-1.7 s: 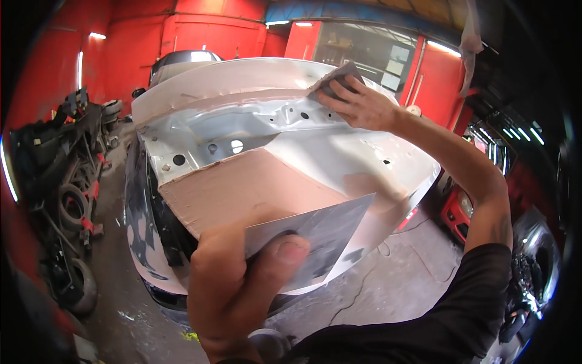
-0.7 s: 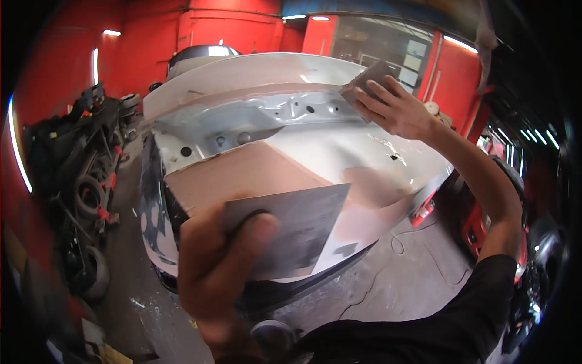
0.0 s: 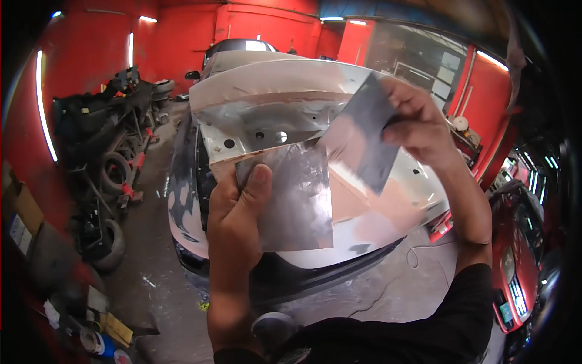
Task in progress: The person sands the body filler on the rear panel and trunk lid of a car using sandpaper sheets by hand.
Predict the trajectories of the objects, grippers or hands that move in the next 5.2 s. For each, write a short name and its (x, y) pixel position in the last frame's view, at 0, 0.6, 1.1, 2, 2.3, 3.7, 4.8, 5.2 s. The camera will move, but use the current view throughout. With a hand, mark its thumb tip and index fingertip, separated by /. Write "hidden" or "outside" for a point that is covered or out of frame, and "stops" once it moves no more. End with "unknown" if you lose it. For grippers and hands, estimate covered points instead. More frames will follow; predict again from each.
metal filler spreader: (289, 200) (283, 189) (273, 190) (281, 245) (260, 252) (251, 262) (252, 271) (255, 271)
metal filler spreader with pink smear: (362, 135) (402, 132) (336, 172) (314, 185) (274, 189) (264, 206) (263, 220) (270, 223)
left hand: (260, 158)/(280, 156) (240, 160)/(262, 150) (225, 161)/(253, 153) (254, 222)/(274, 210) (229, 233)/(252, 215) (223, 241)/(242, 222) (223, 251)/(242, 227) (222, 253)/(245, 235)
right hand: (390, 137)/(359, 93) (411, 141)/(410, 122) (357, 190)/(334, 169) (357, 202)/(341, 165) (359, 173)/(369, 155) (315, 183)/(314, 156) (284, 192)/(280, 168) (277, 186)/(283, 174)

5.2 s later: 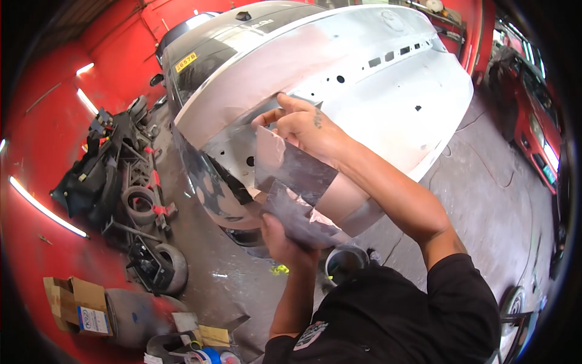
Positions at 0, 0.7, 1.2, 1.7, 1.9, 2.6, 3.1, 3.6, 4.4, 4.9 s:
metal filler spreader: (300, 218) (308, 216) (305, 215) (301, 209) (297, 207) (315, 201) (303, 200) (317, 205) (333, 187) (331, 189)
metal filler spreader with pink smear: (293, 167) (313, 159) (304, 161) (289, 139) (287, 139) (319, 117) (368, 174) (304, 129) (217, 109) (222, 107)
left hand: (263, 218)/(276, 189) (268, 217)/(282, 193) (266, 218)/(277, 194) (259, 202)/(276, 179) (259, 202)/(278, 180) (273, 198)/(281, 175) (269, 205)/(273, 185) (292, 209)/(295, 188) (326, 193)/(333, 182) (323, 196)/(332, 184)
right hand: (282, 129)/(282, 116) (273, 141)/(250, 128) (329, 138)/(292, 117) (361, 205)/(315, 203) (354, 198)/(305, 204) (337, 123)/(326, 111) (382, 212)/(355, 206) (334, 146)/(303, 134) (235, 105)/(221, 107) (235, 103)/(223, 103)

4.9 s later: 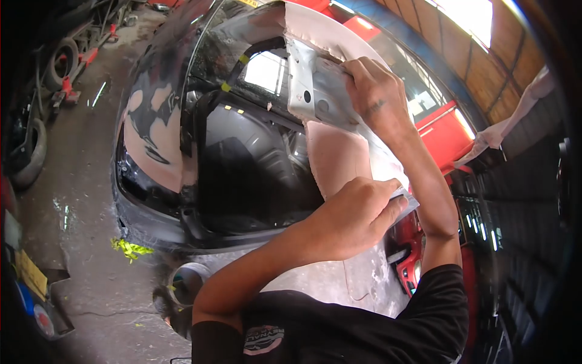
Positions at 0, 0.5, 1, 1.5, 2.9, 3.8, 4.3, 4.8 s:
metal filler spreader: (404, 203) (405, 201) (405, 201) (407, 202) (405, 203) (401, 207) (381, 189) (377, 193)
metal filler spreader with pink smear: (336, 66) (356, 72) (342, 68) (343, 71) (351, 67) (379, 63) (448, 149) (417, 180)
left hand: (401, 204)/(394, 200) (399, 205)/(391, 201) (401, 205)/(392, 199) (402, 208)/(392, 202) (399, 204)/(393, 201) (396, 203)/(396, 194) (377, 152)/(379, 150) (377, 152)/(380, 146)
right hand: (348, 77)/(347, 67) (365, 76)/(367, 74) (353, 77)/(355, 71) (350, 78)/(352, 74) (361, 73)/(363, 69) (373, 72)/(367, 63) (457, 139)/(456, 110) (418, 171)/(417, 161)

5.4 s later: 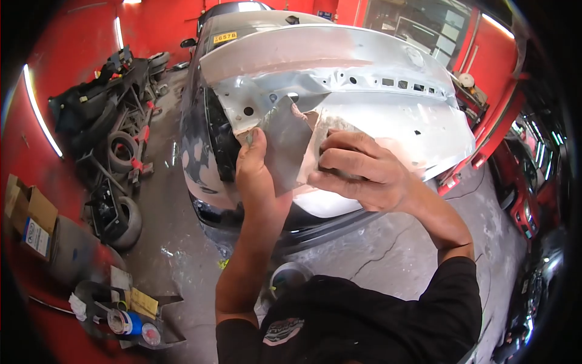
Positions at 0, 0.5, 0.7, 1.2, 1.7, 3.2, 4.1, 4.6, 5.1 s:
metal filler spreader: (286, 146) (288, 138) (288, 139) (314, 150) (307, 160) (320, 138) (317, 127) stops
metal filler spreader with pink smear: (332, 146) (361, 130) (361, 149) (339, 87) (357, 120) (301, 56) (302, 59) (303, 62) (310, 61)
left hand: (256, 127)/(272, 113) (246, 123)/(259, 112) (250, 128)/(257, 116) (283, 130)/(285, 115) (278, 123)/(301, 114) (306, 114)/(316, 100) (307, 117)/(317, 102) (303, 121)/(312, 101) (307, 121)/(317, 102)
right hand: (337, 189)/(318, 174) (371, 156)/(355, 139) (347, 189)/(338, 176) (359, 101)/(348, 87) (349, 109)/(337, 86) (285, 58)/(247, 60) (296, 43)/(252, 51) (307, 48)/(257, 51) (331, 45)/(280, 41)

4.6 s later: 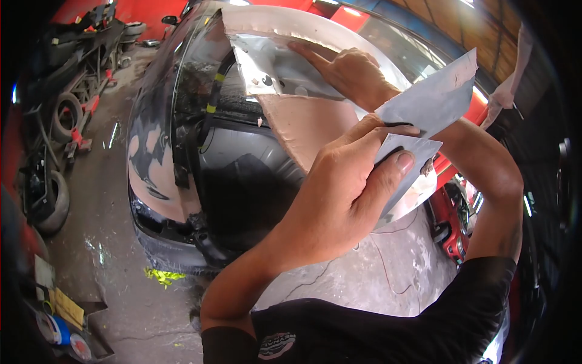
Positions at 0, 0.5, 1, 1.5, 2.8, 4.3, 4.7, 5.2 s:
metal filler spreader with pink smear: (432, 98) (434, 100) (433, 102) (436, 104) (433, 106) (436, 114) stops
left hand: (406, 161)/(409, 138) (408, 162)/(409, 142) (403, 164)/(406, 145) (404, 167)/(408, 146) (405, 168)/(410, 146) (409, 175)/(401, 161) (412, 176)/(405, 158) (410, 174)/(406, 154)
right hand: (338, 64)/(295, 43) (360, 72)/(314, 45) (360, 78)/(319, 51) (366, 50)/(316, 50) (348, 42)/(301, 43) (325, 30)/(277, 43) (309, 27)/(261, 39) (299, 23)/(252, 33)

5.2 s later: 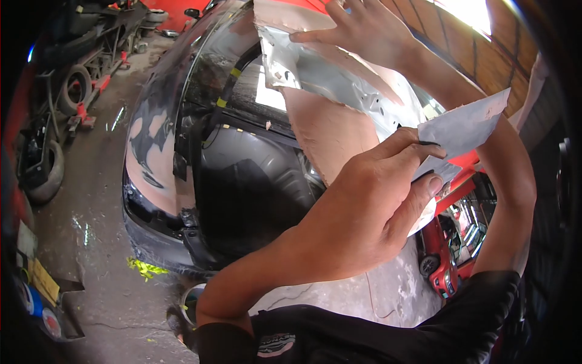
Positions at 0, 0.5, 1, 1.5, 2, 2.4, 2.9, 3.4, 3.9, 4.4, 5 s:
metal filler spreader: (441, 172) (441, 173) (439, 175) (440, 175) (440, 176) (439, 177) (438, 179) (437, 180) (435, 179) (433, 181) (433, 185)
metal filler spreader with pink smear: (465, 126) (461, 127) (463, 131) (463, 133) (462, 134) (461, 132) (460, 129) (459, 130) (456, 132) (456, 131) (458, 136)
left hand: (436, 185)/(432, 165) (432, 185)/(430, 164) (433, 189)/(431, 168) (430, 191)/(428, 173) (432, 192)/(426, 176) (430, 189)/(428, 171) (429, 188)/(432, 167) (427, 190)/(432, 167) (425, 195)/(426, 172) (423, 193)/(426, 169) (422, 196)/(438, 165)
right hand: (331, 25)/(284, 25) (345, 34)/(304, 36) (350, 32)/(306, 39) (385, 43)/(343, 42) (392, 55)/(350, 47) (408, 72)/(368, 59) (392, 89)/(362, 68) (382, 72)/(336, 65) (361, 58)/(308, 56) (389, 88)/(347, 73) (376, 91)/(343, 61)

